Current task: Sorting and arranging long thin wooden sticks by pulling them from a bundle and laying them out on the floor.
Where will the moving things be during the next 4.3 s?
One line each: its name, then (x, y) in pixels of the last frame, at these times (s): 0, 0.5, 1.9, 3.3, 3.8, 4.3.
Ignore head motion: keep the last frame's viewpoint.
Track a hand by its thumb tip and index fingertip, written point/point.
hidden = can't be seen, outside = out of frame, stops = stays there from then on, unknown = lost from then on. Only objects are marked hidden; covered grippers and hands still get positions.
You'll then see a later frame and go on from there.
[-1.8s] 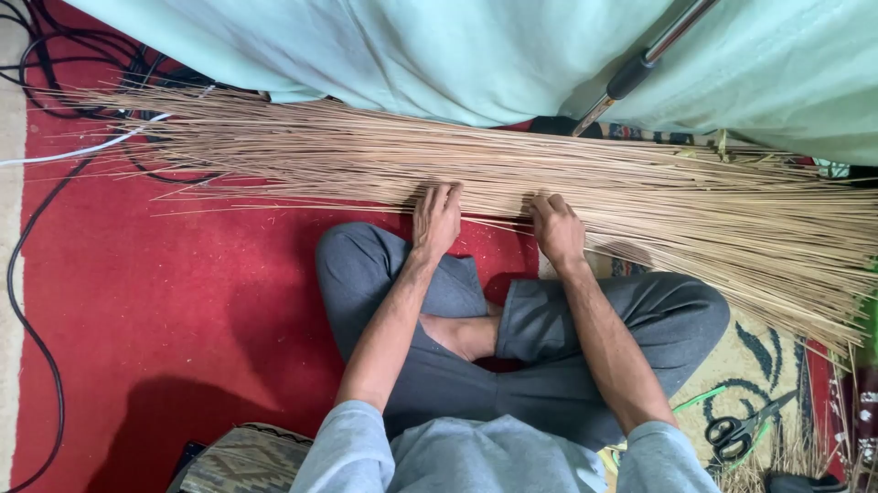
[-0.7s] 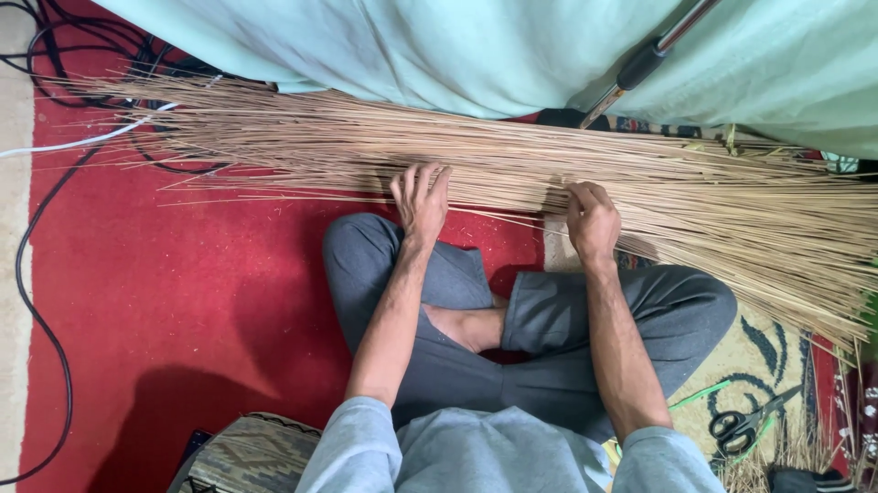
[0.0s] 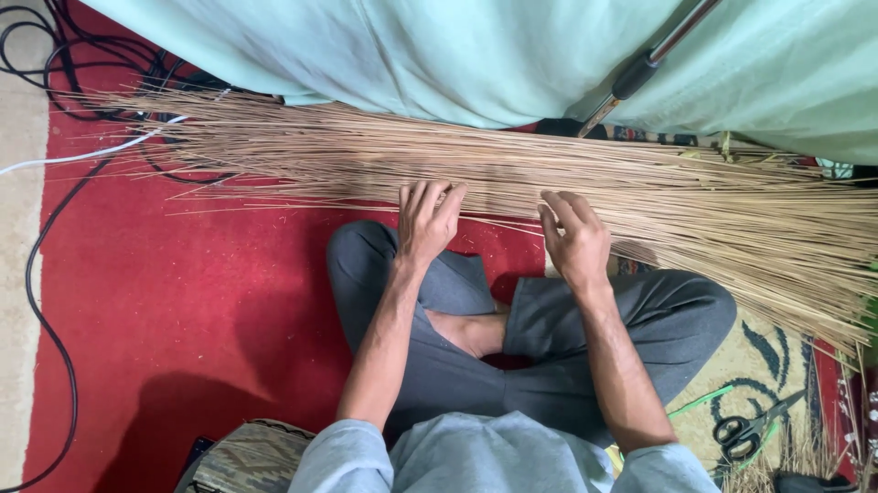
long thin wooden stick: hidden (526, 220) (529, 216) (523, 224) (510, 227) (485, 224)
left hand: (459, 192)/(466, 186) (496, 217)/(503, 201) (480, 217)/(484, 204) (478, 219)/(486, 215) (525, 235)/(527, 216) (479, 222)/(488, 220)
right hand: (545, 205)/(541, 195) (529, 214)/(522, 211) (562, 216)/(552, 217) (572, 220)/(567, 214) (557, 227)/(549, 227) (576, 223)/(572, 221)

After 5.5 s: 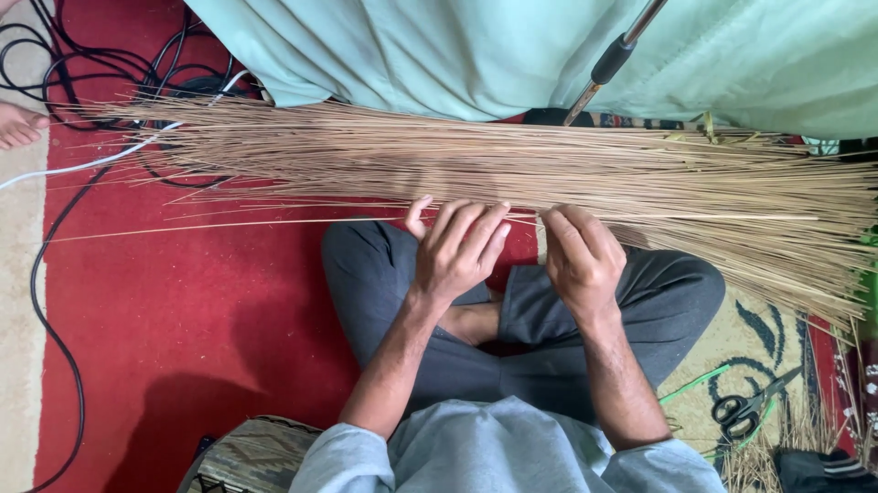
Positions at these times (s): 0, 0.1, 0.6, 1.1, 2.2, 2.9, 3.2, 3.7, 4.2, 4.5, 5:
long thin wooden stick: (446, 216) (442, 220) (425, 219) (404, 224) (362, 228) (339, 229) (336, 230) (347, 232) (347, 229) (372, 229) (387, 229)
left hand: (511, 219)/(512, 205) (513, 220)/(522, 209) (483, 219)/(490, 210) (488, 221)/(497, 215) (469, 224)/(475, 217) (450, 229)/(459, 221) (454, 231)/(457, 220) (484, 236)/(489, 229) (465, 231)/(473, 223) (483, 234)/(490, 228) (459, 232)/(468, 222)
right hand: (551, 215)/(545, 215) (546, 218)/(538, 218) (563, 215)/(556, 213) (553, 222)/(551, 215) (559, 225)/(554, 221) (562, 230)/(561, 225) (560, 232)/(552, 231) (545, 237)/(545, 233) (566, 232)/(562, 232) (545, 239)/(546, 237) (587, 235)/(583, 237)

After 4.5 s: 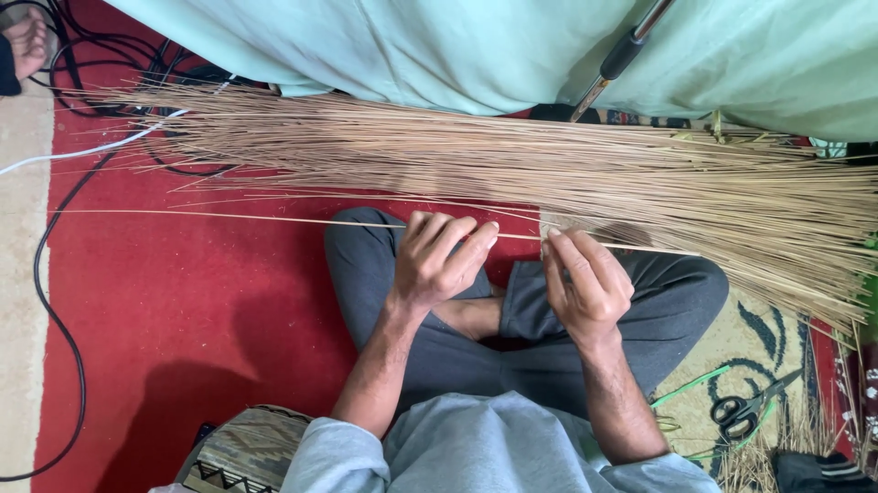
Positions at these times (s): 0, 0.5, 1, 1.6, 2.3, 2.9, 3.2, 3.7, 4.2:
long thin wooden stick: (376, 225) (391, 225) (425, 234) (461, 246) (500, 256) (512, 276) (512, 275) (499, 277) (501, 272)
left hand: (487, 232)/(495, 225) (463, 229)/(473, 219) (493, 243)/(501, 236) (500, 250)/(510, 241) (496, 255)/(505, 247) (499, 273)/(507, 266) (493, 273)/(499, 264) (497, 277)/(502, 267) (486, 270)/(493, 261)
right hand: (549, 238)/(551, 235) (592, 234)/(588, 236) (560, 248)/(555, 248) (555, 267)/(559, 253) (562, 271)/(569, 261) (553, 295)/(556, 283) (568, 295)/(568, 282) (548, 291)/(548, 280) (542, 285)/(544, 273)

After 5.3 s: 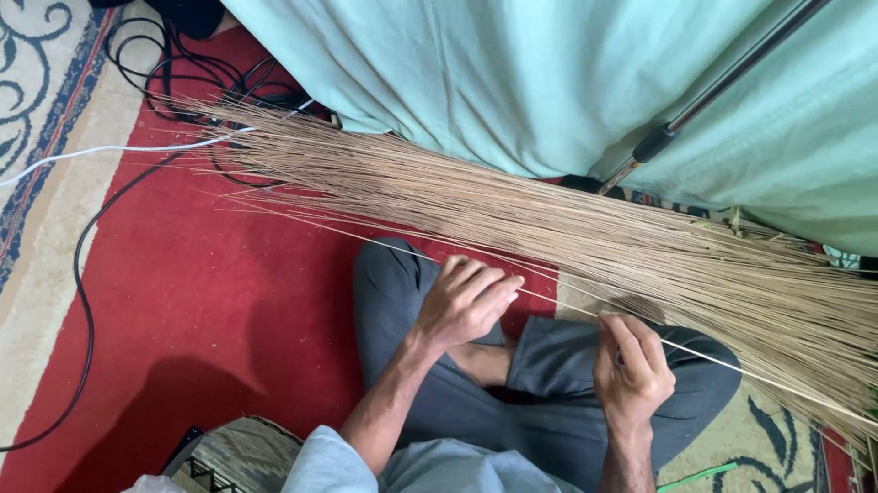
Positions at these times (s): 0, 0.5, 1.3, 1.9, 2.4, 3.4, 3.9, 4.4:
long thin wooden stick: (538, 296) (532, 300) (552, 284) (546, 292) (522, 276) (549, 304) (562, 325) (561, 327)
left hand: (511, 291)/(520, 277) (519, 301)/(528, 291) (511, 308)/(524, 288) (503, 310)/(516, 302) (496, 304)/(503, 299) (506, 321)/(513, 311) (507, 333)/(514, 330) (497, 329)/(502, 327)
right hand: (608, 326)/(608, 315) (592, 326)/(593, 316) (581, 328)/(582, 315) (576, 337)/(576, 321) (593, 329)/(585, 324) (577, 344)/(577, 333) (569, 355)/(568, 342) (574, 359)/(575, 344)

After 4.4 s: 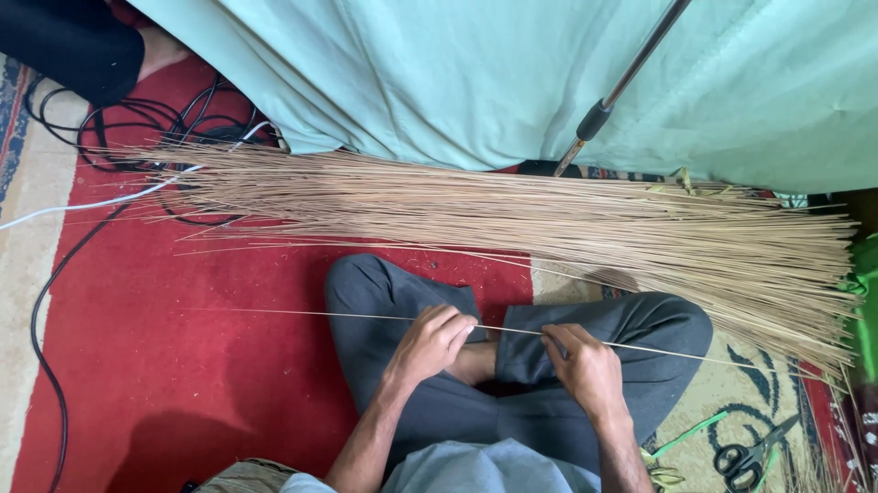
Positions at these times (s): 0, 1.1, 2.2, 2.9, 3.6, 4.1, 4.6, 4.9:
long thin wooden stick: hidden hidden hidden (603, 188) (570, 226) (566, 256) (547, 263) (537, 270)
left hand: (469, 329)/(473, 326) (477, 264)/(478, 262) (453, 232)/(455, 223) (406, 189)/(409, 185) (412, 240)/(428, 227) (489, 270)/(500, 249) (450, 269)/(460, 256) (469, 271)/(485, 267)
right hand: (549, 344)/(547, 329) (546, 292)/(544, 279) (556, 215)/(553, 217) (597, 190)/(577, 181) (525, 228)/(518, 220) (518, 263)/(507, 259) (546, 262)/(538, 262) (532, 267)/(521, 267)

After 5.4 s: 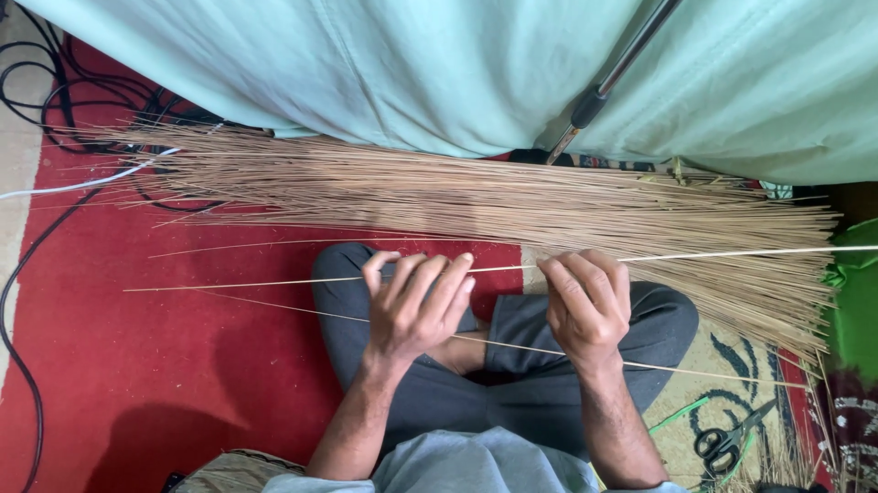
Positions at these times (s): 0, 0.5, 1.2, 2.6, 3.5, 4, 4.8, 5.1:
long thin wooden stick: (510, 267) (504, 265) (477, 270) (466, 276) (452, 283) (434, 278) (381, 286) (360, 283)
left hand: (467, 275)/(470, 259) (442, 266)/(450, 260) (450, 269)/(453, 262) (465, 275)/(465, 269) (488, 284)/(490, 278) (483, 282)/(482, 270) (490, 284)/(495, 277) (461, 280)/(465, 274)
right hand: (547, 258)/(541, 262) (570, 257)/(566, 260) (565, 263)/(558, 266) (564, 271)/(559, 274) (541, 279)/(535, 281) (550, 272)/(544, 274) (528, 278)/(521, 278) (565, 276)/(556, 274)

